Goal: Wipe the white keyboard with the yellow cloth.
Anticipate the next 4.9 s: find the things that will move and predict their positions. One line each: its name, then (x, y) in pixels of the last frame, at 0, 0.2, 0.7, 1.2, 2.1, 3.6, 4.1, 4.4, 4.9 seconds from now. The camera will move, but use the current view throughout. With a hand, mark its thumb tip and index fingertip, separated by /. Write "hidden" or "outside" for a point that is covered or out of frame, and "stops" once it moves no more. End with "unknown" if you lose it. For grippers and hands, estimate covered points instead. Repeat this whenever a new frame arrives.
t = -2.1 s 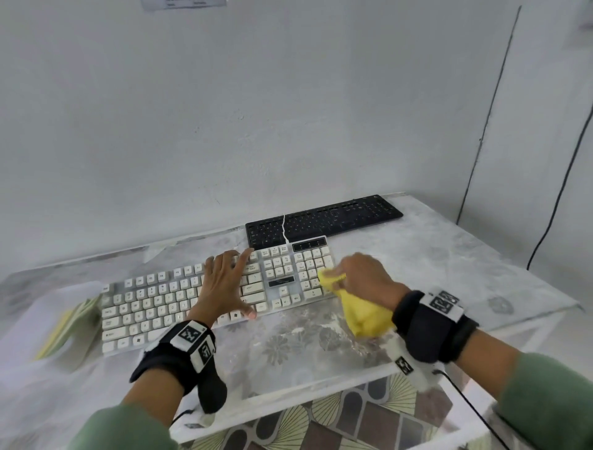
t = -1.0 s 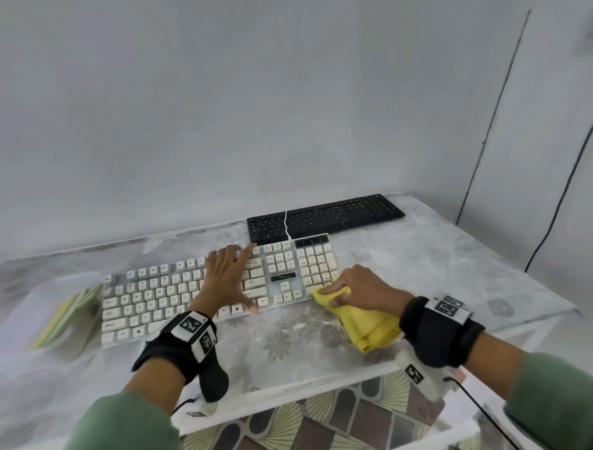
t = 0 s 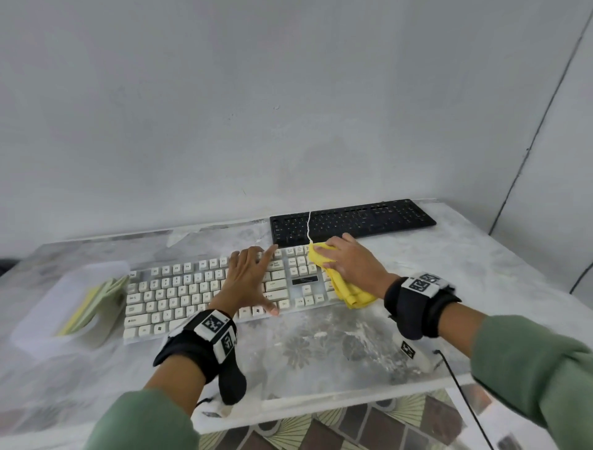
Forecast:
yellow cloth: (341, 280) (362, 311) (361, 301) (357, 305) (356, 312) (313, 273) (325, 287) (327, 278) (356, 306)
left hand: (281, 313)/(274, 243) (281, 311)/(273, 244) (282, 313)/(274, 242) (281, 313)/(274, 244) (282, 313)/(272, 244) (282, 313)/(261, 243) (282, 311)/(263, 246) stops
right hand: (327, 270)/(319, 253) (341, 303)/(328, 296) (345, 288)/(322, 285) (337, 287)/(315, 289) (321, 295)/(312, 285) (287, 258)/(277, 240) (295, 268)/(276, 262) (316, 257)/(291, 251) (331, 282)/(312, 278)

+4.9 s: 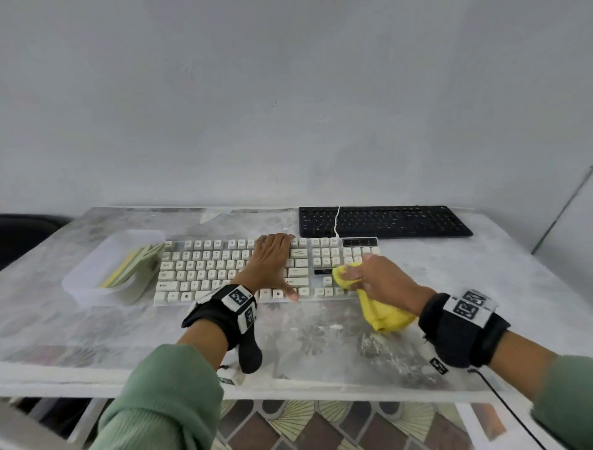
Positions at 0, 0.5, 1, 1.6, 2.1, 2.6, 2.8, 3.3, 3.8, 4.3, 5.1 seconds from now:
yellow cloth: (376, 305) (378, 286) (374, 299) (387, 303) (370, 297) (349, 278) (326, 253) (329, 273) (325, 277) (290, 264) (293, 266)
left hand: (301, 298)/(291, 236) (301, 300)/(291, 235) (301, 299)/(291, 236) (301, 299)/(291, 237) (300, 299)/(291, 239) (295, 296)/(291, 247) (295, 293)/(286, 242) (204, 304)/(219, 248) (193, 303)/(214, 251) (202, 300)/(212, 235) (204, 301)/(209, 237)
right hand: (354, 277)/(335, 271) (358, 273)/(342, 272) (355, 287)/(333, 284) (362, 287)/(337, 294) (338, 283)/(327, 274) (321, 267)/(314, 260) (306, 234)/(303, 219) (314, 262)/(303, 243) (310, 259)/(306, 244) (282, 247)/(272, 222) (292, 249)/(274, 234)

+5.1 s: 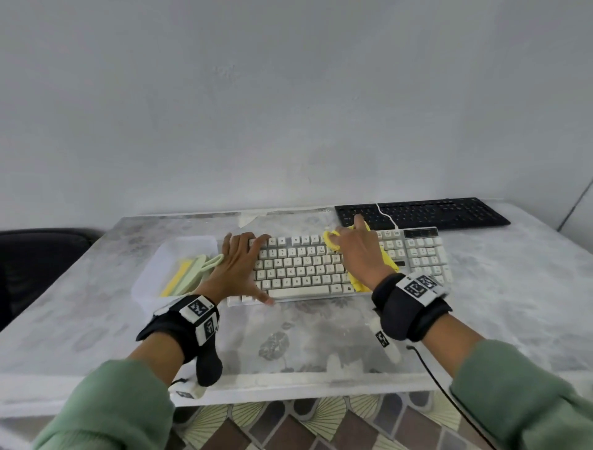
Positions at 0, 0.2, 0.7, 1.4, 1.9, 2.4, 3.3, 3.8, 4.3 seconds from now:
yellow cloth: (357, 263) (357, 271) (345, 261) (338, 267) (361, 269) (380, 264) (312, 254) (299, 254) (298, 253)
right hand: (355, 246)/(333, 233) (354, 246)/(331, 233) (337, 239)/(326, 220) (339, 247)/(325, 227) (360, 246)/(343, 229) (374, 247)/(356, 232) (311, 236)/(284, 228) (277, 238)/(276, 224) (276, 241)/(280, 220)

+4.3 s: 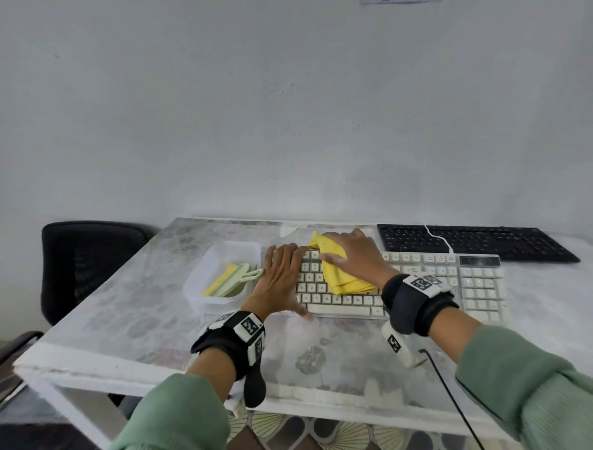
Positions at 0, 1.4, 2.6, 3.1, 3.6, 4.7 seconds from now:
yellow cloth: (340, 269) (344, 274) (347, 264) (358, 273) (364, 265) (404, 295)
left hand: (314, 323)/(302, 252) (317, 317)/(306, 251) (317, 319)/(303, 253) (317, 317)/(305, 252) (315, 318)/(305, 252) (306, 316)/(303, 266)
right hand: (319, 255)/(324, 234) (336, 273)/(325, 256) (330, 249)/(324, 230) (349, 263)/(329, 249) (355, 249)/(329, 245) (377, 290)/(362, 280)

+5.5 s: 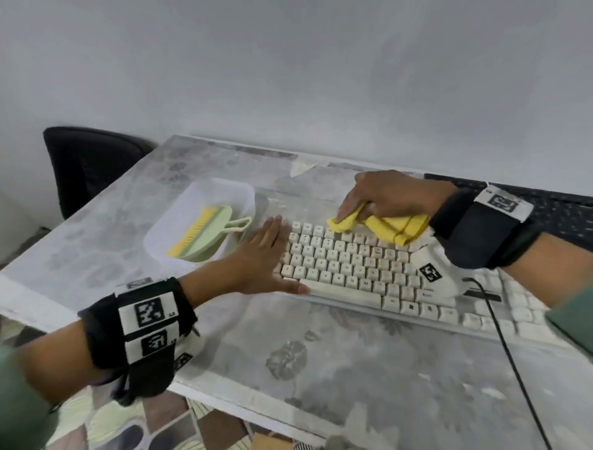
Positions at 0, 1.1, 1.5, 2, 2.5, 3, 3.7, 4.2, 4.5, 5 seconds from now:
yellow cloth: (387, 226) (383, 228) (382, 229) (353, 233) (326, 221) (330, 216) (329, 222) (332, 219) (325, 237) (348, 246)
left hand: (314, 287)/(287, 219) (321, 281)/(287, 218) (316, 285)/(286, 219) (309, 284)/(267, 223) (306, 284)/(264, 227) (299, 283)/(264, 228) (300, 284)/(264, 228) (299, 284)/(262, 228) stops
right hand: (360, 212)/(332, 217) (346, 223)/(332, 225) (346, 225)/(333, 226) (321, 235)/(298, 222) (301, 214)/(278, 221) (302, 214)/(283, 217) (299, 223)/(281, 221) (303, 219)/(288, 215) (291, 231)/(273, 223) (316, 250)/(292, 236)

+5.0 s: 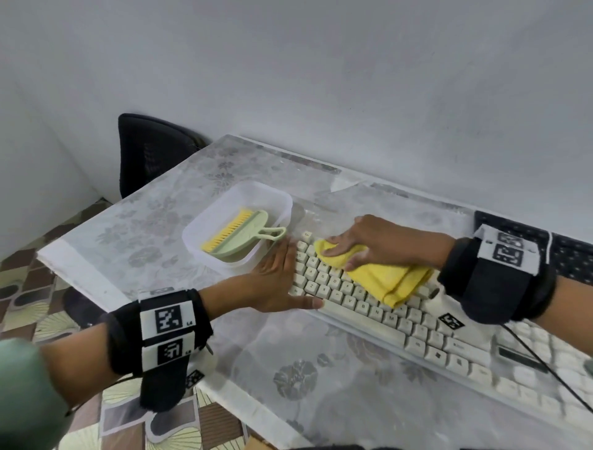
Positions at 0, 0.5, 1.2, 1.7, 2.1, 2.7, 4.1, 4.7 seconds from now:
yellow cloth: (378, 274) (401, 289) (426, 293) (415, 305) (403, 303) (338, 258) (293, 286) (272, 322)
white keyboard: (439, 314) (439, 314) (439, 314) (439, 314) (439, 314) (439, 314) (439, 314) (452, 319)
left hand: (321, 302)/(289, 239) (338, 307)/(295, 237) (348, 293)/(316, 236) (445, 261)/(408, 218) (451, 305)/(417, 255) (358, 240)/(347, 229) (308, 259)/(297, 234) (279, 293)/(276, 262)
right hand: (344, 272)/(322, 252) (371, 281)/(350, 254) (394, 269)/(380, 245) (478, 277)/(465, 258) (517, 379)/(479, 299) (538, 387)/(484, 305) (543, 431)/(497, 283) (512, 420)/(509, 276)

